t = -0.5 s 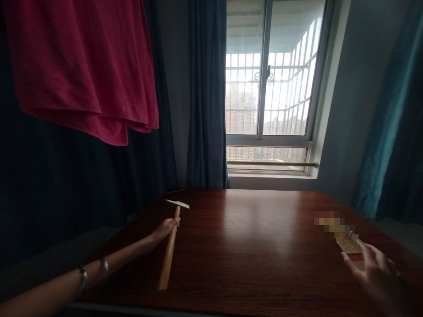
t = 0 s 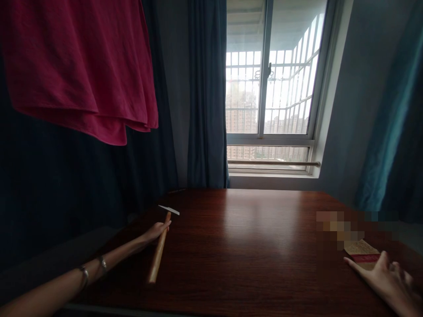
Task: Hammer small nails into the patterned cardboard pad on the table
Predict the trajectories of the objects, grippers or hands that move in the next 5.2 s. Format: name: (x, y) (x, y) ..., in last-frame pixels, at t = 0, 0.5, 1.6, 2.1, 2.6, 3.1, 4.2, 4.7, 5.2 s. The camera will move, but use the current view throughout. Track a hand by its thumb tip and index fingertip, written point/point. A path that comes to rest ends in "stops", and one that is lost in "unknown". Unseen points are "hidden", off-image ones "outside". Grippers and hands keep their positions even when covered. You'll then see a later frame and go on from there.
wooden-handled hammer: (163, 237) (155, 242) (148, 250) stops
left hand: (173, 221)/(168, 231) (170, 227)/(160, 233) (166, 232)/(156, 239) (187, 210)/(184, 211) (203, 213)/(200, 203) unknown

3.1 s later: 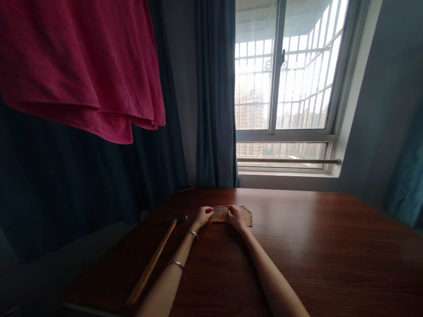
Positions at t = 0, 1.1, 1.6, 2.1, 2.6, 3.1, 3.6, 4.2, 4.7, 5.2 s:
right hand: (229, 209)/(226, 207) (227, 210)/(225, 211) (229, 206)/(227, 207) (228, 212)/(227, 215) (222, 226)/(224, 225) (226, 210)/(225, 210) (226, 211)/(224, 212) (227, 208)/(226, 209) (224, 219)/(225, 221) (223, 223)/(225, 222)

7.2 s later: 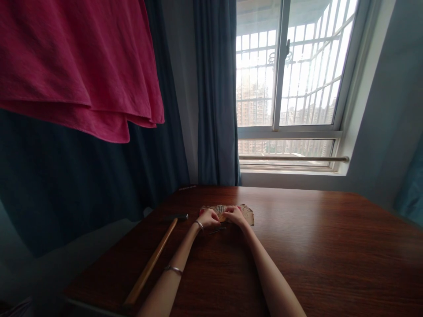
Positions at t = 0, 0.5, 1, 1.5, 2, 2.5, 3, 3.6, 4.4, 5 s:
left hand: (220, 225)/(220, 223) (218, 214)/(218, 212) (220, 211)/(221, 211) (220, 210)/(221, 209) unknown
right hand: (225, 213)/(224, 216) (223, 222)/(224, 222) (224, 219)/(225, 220) (226, 211)/(223, 208) (223, 212)/(222, 211) (224, 210)/(223, 211) (223, 211)/(223, 212) (218, 235)/(214, 230) (234, 231)/(228, 226) (238, 225)/(233, 216)

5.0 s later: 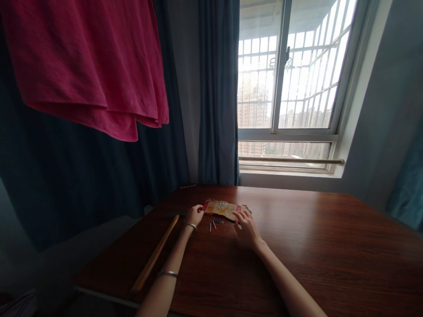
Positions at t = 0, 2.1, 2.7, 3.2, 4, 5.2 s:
patterned cardboard pad: (226, 210) (230, 210) (246, 211) (275, 231) stops
left hand: (201, 211)/(204, 207) (216, 210)/(221, 204) (234, 200)/(237, 201) (263, 219)/(265, 213) (264, 224)/(263, 222) (270, 232)/(272, 233)
right hand: (238, 222)/(232, 213) (238, 213)/(241, 208) (256, 211)/(256, 207) (294, 232)/(286, 223) (288, 223)/(286, 223) (288, 226)/(287, 226)

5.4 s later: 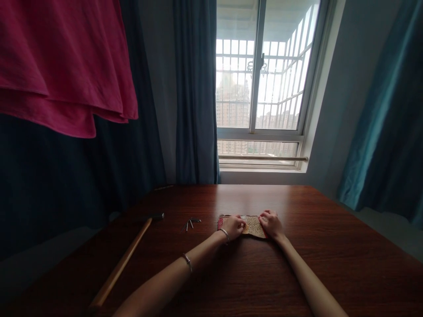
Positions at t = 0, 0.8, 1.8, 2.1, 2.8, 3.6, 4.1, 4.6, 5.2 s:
wooden-handled hammer: (132, 248) (132, 248) (132, 248) (132, 248) (132, 248) (140, 248) (159, 218) (246, 193) (262, 204)
small metal nail: hidden hidden (206, 214) (227, 218) (231, 219) (230, 219) (228, 217) (223, 206) (233, 210)
left hand: (244, 227)/(247, 227) (178, 226)/(181, 228) (206, 215)/(206, 216) (227, 221)/(228, 223) (231, 220)/(231, 222) (230, 220)/(230, 222) (227, 219)/(227, 221) (225, 210)/(225, 211) (234, 212)/(233, 214)
right hand: (261, 217)/(260, 218) (264, 215)/(262, 216) (264, 215)/(261, 218) (264, 216)/(262, 219) (114, 285)/(127, 265) (105, 284)/(130, 255) (149, 229)/(159, 220) (239, 201)/(244, 200) (255, 210)/(260, 211)

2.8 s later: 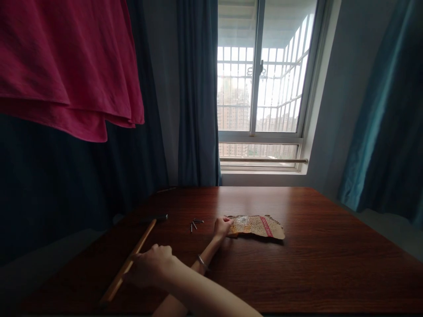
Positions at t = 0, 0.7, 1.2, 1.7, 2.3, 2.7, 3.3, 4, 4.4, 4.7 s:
wooden-handled hammer: (137, 249) (147, 246) (166, 217) (247, 193) (263, 205) (263, 207) stops
small metal nail: (233, 219) (231, 220) (230, 218) (225, 207) (234, 211) (234, 212) stops
left hand: (233, 221)/(233, 223) (232, 221)/(232, 223) (229, 219)/(229, 222) (228, 210)/(228, 211) (236, 212)/(235, 214) stops
right hand: (123, 281)/(135, 263) (114, 281)/(136, 254) (155, 227)/(164, 219) (241, 201)/(245, 200) (256, 211)/(261, 212) (257, 212)/(259, 213) stops

